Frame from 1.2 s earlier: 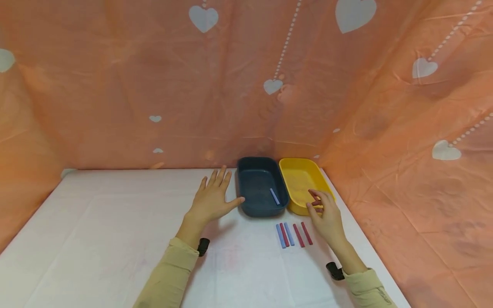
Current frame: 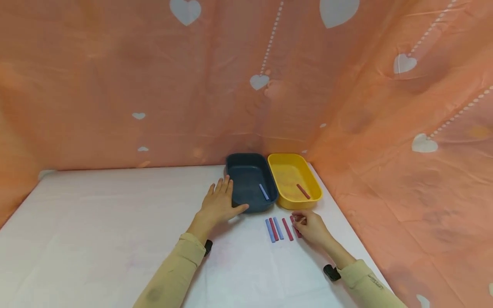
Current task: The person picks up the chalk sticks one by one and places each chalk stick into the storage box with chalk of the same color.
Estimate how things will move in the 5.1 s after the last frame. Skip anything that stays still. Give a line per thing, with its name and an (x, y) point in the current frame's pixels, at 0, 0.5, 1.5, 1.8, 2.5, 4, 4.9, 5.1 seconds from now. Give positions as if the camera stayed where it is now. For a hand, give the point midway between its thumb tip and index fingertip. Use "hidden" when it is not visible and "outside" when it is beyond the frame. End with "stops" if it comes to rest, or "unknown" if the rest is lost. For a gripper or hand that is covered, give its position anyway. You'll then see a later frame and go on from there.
red chalk stick: (297, 228) (297, 228) (298, 226) (299, 223) (300, 204) (287, 188) (282, 190) (282, 190)
right hand: (290, 220) (289, 221) (294, 218) (293, 216) (297, 197) (282, 181) (277, 186) (277, 186)

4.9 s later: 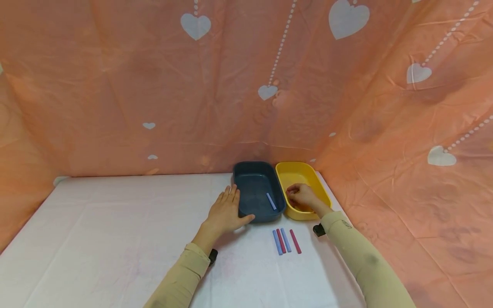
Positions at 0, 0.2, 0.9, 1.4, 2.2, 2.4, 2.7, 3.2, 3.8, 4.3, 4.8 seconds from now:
right hand: (285, 195) (284, 195) (285, 194) (289, 192) (291, 206) (291, 214) (290, 225) (289, 233) (289, 235) (290, 234) (292, 230)

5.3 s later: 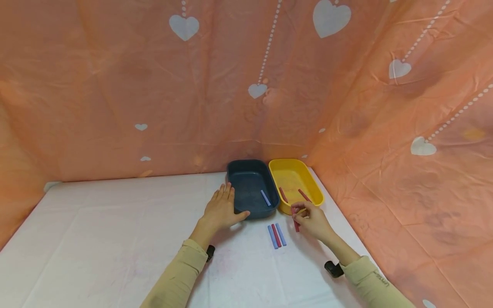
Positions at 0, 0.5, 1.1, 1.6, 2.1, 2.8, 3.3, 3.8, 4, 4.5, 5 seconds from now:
red chalk stick: (296, 220) (297, 206) (297, 193) (294, 194) (290, 195) (286, 197) stops
right hand: (290, 213) (293, 198) (294, 187) (290, 187) (285, 190) (282, 193) (282, 193) (284, 190) (286, 189) (289, 192) (286, 202)

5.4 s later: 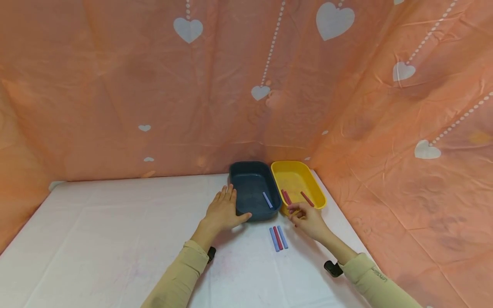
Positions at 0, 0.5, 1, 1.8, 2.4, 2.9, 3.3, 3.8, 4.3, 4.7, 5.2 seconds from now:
blue chalk stick: (283, 237) (283, 237) (283, 238) (283, 237) (285, 234) (286, 223) (281, 212) (269, 201) (257, 198) (250, 197) (243, 199)
right hand: (286, 214) (280, 226) (276, 231) (276, 231) (280, 226) (282, 217) (277, 205) (266, 194) (253, 192) (245, 191) (238, 194)

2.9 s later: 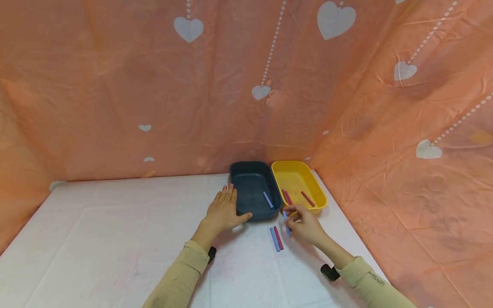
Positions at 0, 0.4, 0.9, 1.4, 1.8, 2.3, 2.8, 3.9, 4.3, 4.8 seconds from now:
blue chalk stick: (287, 223) (282, 211) (270, 201) (258, 198) (250, 197) (244, 199) stops
right hand: (283, 217) (278, 205) (267, 194) (254, 191) (245, 191) (238, 193) (238, 196) (240, 196) (245, 194) (253, 195)

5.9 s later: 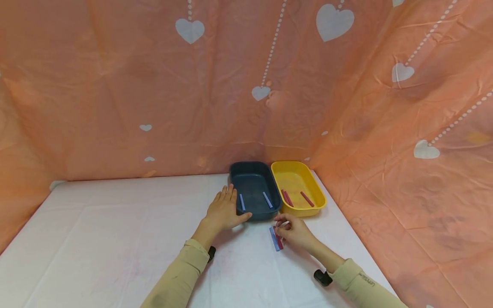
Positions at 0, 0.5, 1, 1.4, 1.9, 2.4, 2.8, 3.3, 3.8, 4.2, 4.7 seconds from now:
red chalk stick: (279, 239) (279, 238) (279, 238) (279, 238) (279, 238) (281, 233) (285, 222) (293, 206) (297, 193) stops
right hand: (272, 226) (272, 232) (272, 234) (272, 234) (273, 233) (276, 227) (282, 216) (290, 200) (295, 189) stops

